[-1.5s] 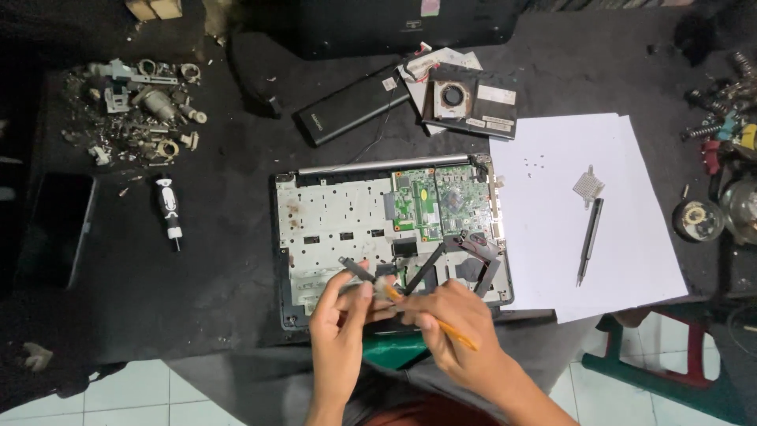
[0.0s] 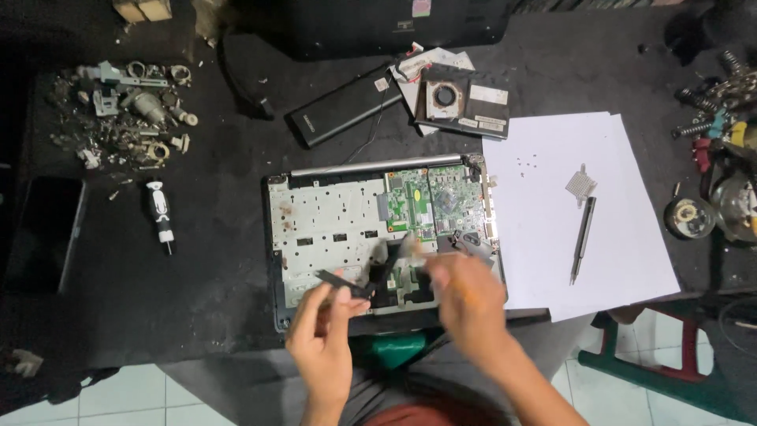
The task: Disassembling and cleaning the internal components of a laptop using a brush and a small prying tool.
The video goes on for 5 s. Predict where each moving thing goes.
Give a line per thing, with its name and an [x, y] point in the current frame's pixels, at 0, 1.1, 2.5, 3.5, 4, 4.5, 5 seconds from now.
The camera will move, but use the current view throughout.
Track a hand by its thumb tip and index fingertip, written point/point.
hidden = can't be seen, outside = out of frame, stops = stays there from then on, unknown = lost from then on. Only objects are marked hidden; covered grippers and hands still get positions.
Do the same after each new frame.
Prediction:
orange-handled brush: [445, 275] [436, 304] [469, 290] [469, 330] [432, 323] [498, 283] [502, 253]
long thin black L-shaped laptop part: [369, 288] [375, 278] [449, 284] [429, 258] [404, 278] [370, 275] [376, 265]
short wide black L-shaped laptop part: [475, 250] [475, 250] [475, 250] [475, 250] [475, 250] [475, 250] [493, 251]
left hand: [344, 296]/[344, 287] [341, 286]/[344, 290] [409, 322]/[415, 338] [397, 303]/[401, 336] [378, 319]/[386, 288] [349, 306]/[353, 283] [334, 290]/[337, 277]
right hand: [440, 266]/[429, 273] [434, 308]/[411, 292] [465, 260]/[444, 296] [466, 325]/[462, 334] [426, 321]/[424, 322] [496, 281]/[487, 283] [475, 268]/[499, 247]

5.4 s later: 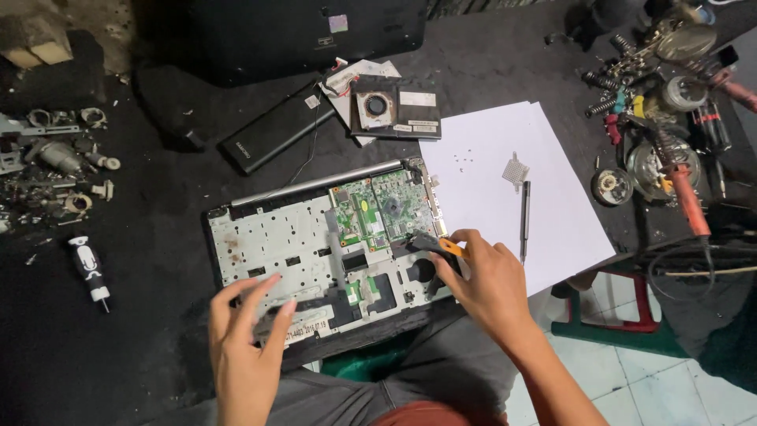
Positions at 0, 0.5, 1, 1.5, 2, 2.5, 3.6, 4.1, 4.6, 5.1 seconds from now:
orange-handled brush: [453, 248] [449, 268] [437, 298] [431, 281] [423, 299] [433, 286] [405, 265] [423, 281] [425, 296] [449, 294]
short wide black L-shaped laptop part: [433, 246] [417, 263] [367, 292] [361, 295] [353, 266] [365, 284] [337, 297] [342, 301] [323, 295] [289, 301]
left hand: [290, 307]/[281, 280] [410, 313]/[417, 297] [378, 319]/[373, 318] [374, 321]/[352, 332] [348, 307]/[343, 293] [354, 320]/[363, 304] [339, 321]/[339, 323] [354, 330]/[344, 338] [336, 321]/[331, 332] [303, 326]/[298, 329]
right hand: [433, 261]/[455, 244] [423, 278]/[442, 265] [434, 302]/[431, 293] [440, 274]/[423, 288] [423, 308]/[410, 307] [434, 285]/[412, 280] [389, 275]/[377, 291] [409, 278]/[411, 269] [416, 289]/[414, 292] [436, 272]/[429, 297]

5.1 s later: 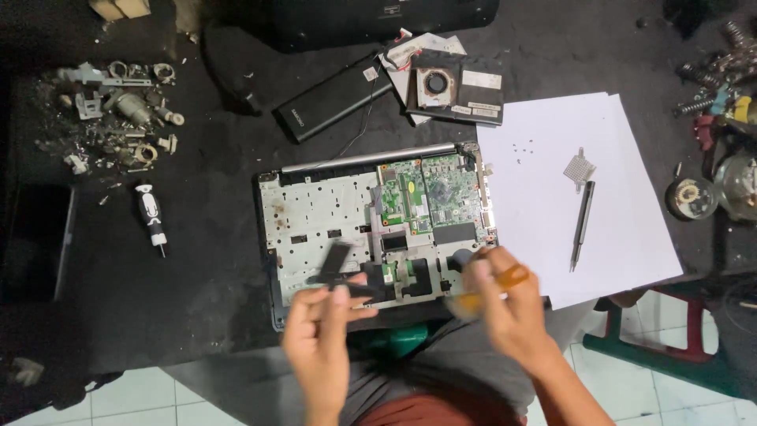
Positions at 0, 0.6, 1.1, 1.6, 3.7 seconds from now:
orange-handled brush: [492, 288] [372, 288] [426, 345] [460, 337] [524, 291]
long thin black L-shaped laptop part: [369, 275] [347, 278] [418, 287] [484, 280] hidden
short wide black L-shaped laptop part: [335, 270] [245, 305] [338, 285] [420, 278] hidden
left hand: [340, 296]/[334, 299] [251, 325]/[237, 306] [340, 304]/[329, 288] [431, 317]/[428, 285] unknown
right hand: [482, 263]/[469, 288] [387, 271]/[369, 272] [388, 320]/[396, 303] [465, 299]/[450, 288] [538, 281]/[540, 281]

